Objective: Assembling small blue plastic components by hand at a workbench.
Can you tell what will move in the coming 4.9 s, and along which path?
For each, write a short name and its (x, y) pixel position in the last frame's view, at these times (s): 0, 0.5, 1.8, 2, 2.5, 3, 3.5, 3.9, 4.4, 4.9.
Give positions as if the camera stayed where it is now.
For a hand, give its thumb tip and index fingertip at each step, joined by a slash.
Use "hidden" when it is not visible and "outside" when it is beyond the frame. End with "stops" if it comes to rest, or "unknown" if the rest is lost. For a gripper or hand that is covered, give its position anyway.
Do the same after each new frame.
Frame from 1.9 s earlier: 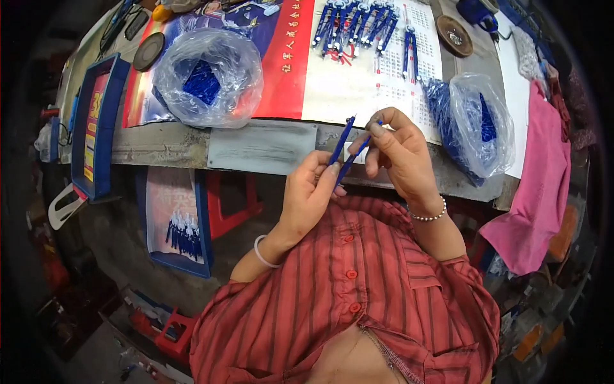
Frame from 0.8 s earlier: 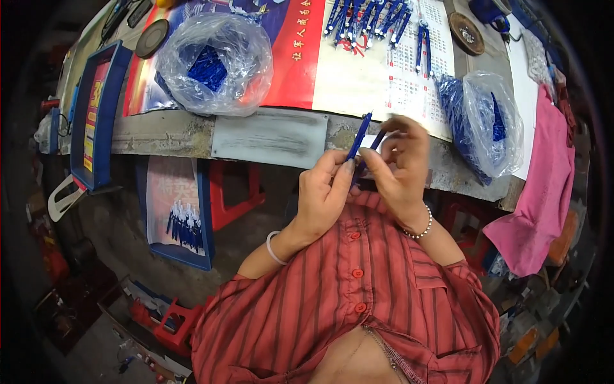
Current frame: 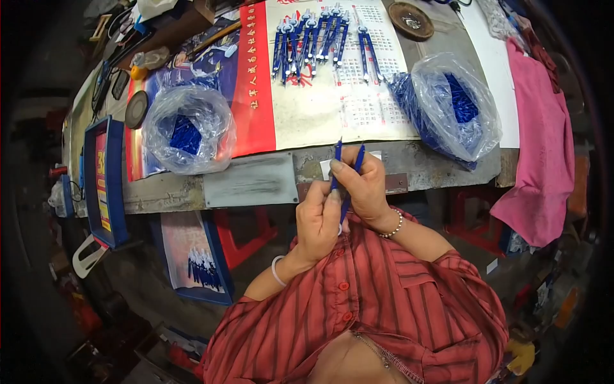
blue drawing compass: (342, 182) (346, 175) (349, 178) (345, 177) (347, 177) (348, 168) (341, 170) (340, 172) (349, 183) (347, 186)
small blue plastic strip: hidden hidden hidden hidden (475, 100) (386, 169) (370, 188) (368, 188) (363, 198) (375, 191)
left hand: (336, 194)/(341, 197) (337, 187)/(343, 191) (353, 189)/(351, 177) (350, 189)/(348, 178) (352, 188)/(350, 176) (347, 175)/(349, 167) (349, 184)/(344, 169) (350, 183)/(345, 170) (345, 182)/(351, 179) (332, 180)/(351, 180)
right hand: (334, 167)/(337, 176) (337, 167)/(335, 172) (456, 113)/(459, 106) (462, 110)/(465, 106) (481, 103)/(478, 103) (397, 174)/(398, 171) (375, 202)/(369, 185) (373, 203)/(363, 178) (370, 203)/(368, 196) (371, 192)/(370, 178)

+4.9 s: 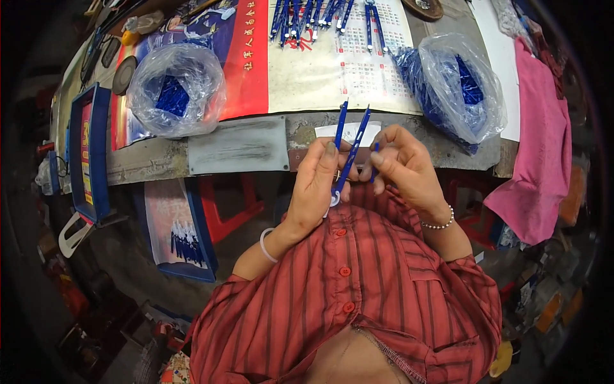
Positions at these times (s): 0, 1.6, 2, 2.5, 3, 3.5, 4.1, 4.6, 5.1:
blue drawing compass: (344, 154) (354, 157) (318, 169) (290, 168) (289, 165) (296, 168) (292, 177) (278, 164) (312, 145)
small blue plastic strip: hidden hidden hidden hidden hidden hidden hidden (202, 63) (330, 115)
left hand: (329, 145)/(349, 149) (340, 154)/(364, 158) (311, 158)/(326, 167) (281, 169)/(290, 176) (281, 164)/(289, 171) (287, 168)/(297, 173) (285, 171)/(293, 175) (271, 166)/(278, 167) (303, 150)/(308, 151)
right hand: (371, 162)/(370, 148) (368, 133)/(362, 132) (329, 104)/(319, 101) (188, 98)/(186, 97) (179, 99)/(183, 97) (184, 104)/(182, 100) (180, 99)/(179, 97) (202, 73)/(201, 71) (334, 104)/(323, 105)

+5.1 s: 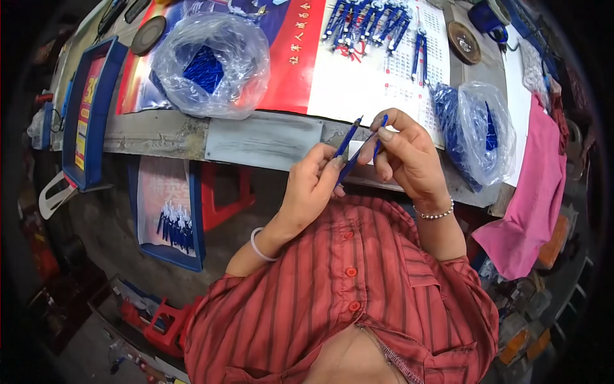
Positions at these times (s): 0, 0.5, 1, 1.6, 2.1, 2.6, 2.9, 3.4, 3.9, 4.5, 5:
blue drawing compass: (346, 157) (351, 161) (353, 165) (349, 173) (348, 178) (356, 167) (375, 169) (372, 169) (368, 166) (355, 163) (362, 170)
small blue plastic strip: (380, 137) (379, 145) (375, 146) (362, 171) hidden hidden hidden hidden hidden hidden hidden
left hand: (337, 161)/(340, 162) (346, 164)/(348, 163) (345, 170)/(347, 168) (346, 178)/(348, 167) (350, 183)/(353, 170) (345, 171)/(353, 162) (356, 178)/(364, 177) (358, 176)/(362, 185) (356, 173)/(362, 181) (346, 169)/(352, 182) (353, 174)/(357, 185)
right hand: (387, 128)/(375, 125) (379, 143)/(381, 140) (375, 142)/(373, 135) (375, 174)/(374, 163) (369, 182)/(366, 174) (392, 155)/(404, 129) (368, 160)/(368, 157) (363, 158)/(360, 162) (360, 157)/(360, 165) (363, 174)/(363, 170) (372, 161)/(373, 165)

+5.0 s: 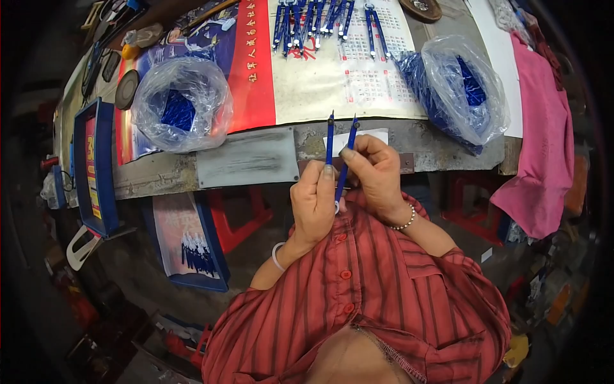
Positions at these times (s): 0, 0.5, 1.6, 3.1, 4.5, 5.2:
blue drawing compass: (337, 163) (340, 168) (352, 141) (353, 110) (350, 154) (351, 153)
left hand: (328, 169)/(338, 179) (318, 166)/(338, 171) (344, 162)/(347, 128) (350, 137)/(350, 140) (360, 139)/(354, 150) (358, 129)/(353, 150)
right hand: (345, 152)/(347, 156) (354, 128)/(353, 134) (351, 143)/(356, 145) (346, 96)/(350, 99) (354, 183)/(354, 179) (355, 179)/(355, 177)

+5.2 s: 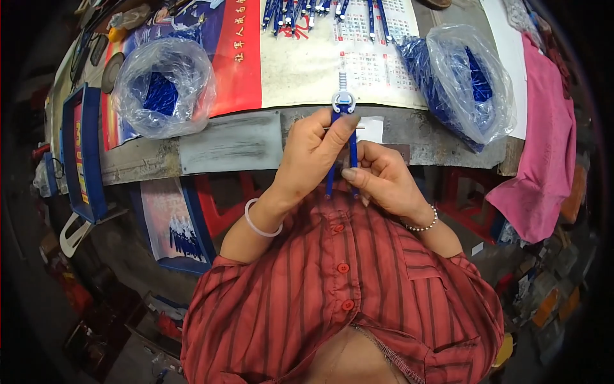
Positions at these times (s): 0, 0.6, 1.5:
blue drawing compass: (342, 142) (365, 95) (344, 94)
left hand: (351, 117)/(345, 139) (349, 133)/(347, 137) (340, 127)/(334, 121)
right hand: (345, 171)/(345, 168) (362, 109)/(360, 104) (336, 72)/(341, 84)

